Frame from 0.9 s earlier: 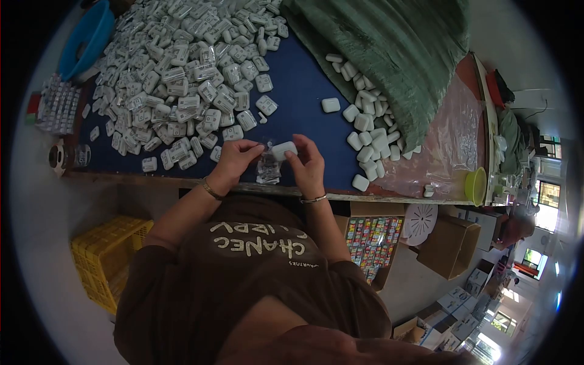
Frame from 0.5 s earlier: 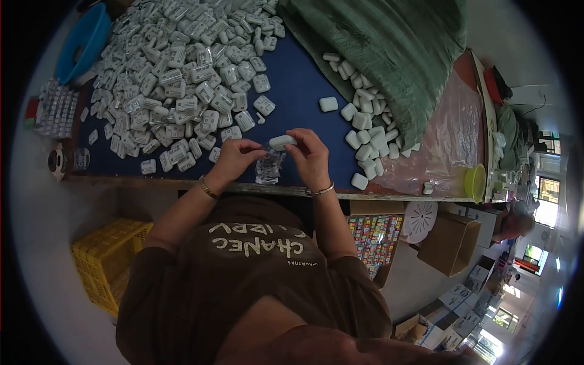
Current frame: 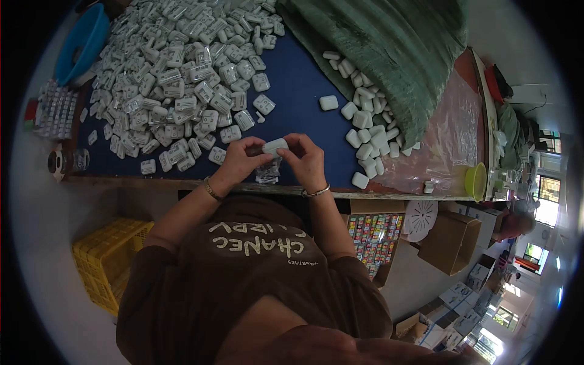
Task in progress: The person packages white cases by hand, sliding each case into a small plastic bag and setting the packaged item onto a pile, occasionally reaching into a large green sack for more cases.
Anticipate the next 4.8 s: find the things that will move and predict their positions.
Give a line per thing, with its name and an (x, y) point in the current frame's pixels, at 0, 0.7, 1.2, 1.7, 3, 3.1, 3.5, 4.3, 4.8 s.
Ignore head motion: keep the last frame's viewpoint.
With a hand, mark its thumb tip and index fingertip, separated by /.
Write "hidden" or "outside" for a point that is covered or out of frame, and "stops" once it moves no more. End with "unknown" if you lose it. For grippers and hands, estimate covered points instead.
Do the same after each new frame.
white rounded case: (328, 103) (328, 103) (328, 103) (322, 106) (280, 141) (280, 141) (283, 140) (270, 150) (264, 150)
small clear plastic bag: hidden hidden hidden (273, 158) (267, 146) (267, 146) (267, 143) (269, 154) (265, 152)
left hand: (269, 153)/(270, 147) (267, 153)/(269, 151) (267, 168)/(264, 162) (267, 171)/(264, 169) (262, 151)/(263, 148) (262, 151)/(262, 148) (262, 151)/(263, 148) (267, 154)/(269, 151) (264, 152)/(268, 148)
right hand: (280, 150)/(285, 138) (272, 156)/(270, 142) (292, 140)/(293, 132) (324, 107)/(336, 96) (288, 143)/(291, 131) (288, 143)/(291, 131) (291, 141)/(294, 132) (278, 150)/(280, 142) (271, 153)/(271, 144)

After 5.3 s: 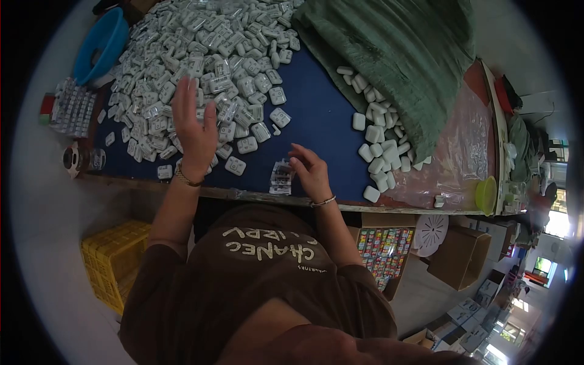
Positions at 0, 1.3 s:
bunch of white cases: (374, 133) (336, 127)
left hand: (208, 99)/(198, 84) (284, 183)/(286, 174)
right hand: (291, 160)/(291, 145) (332, 141)/(335, 124)

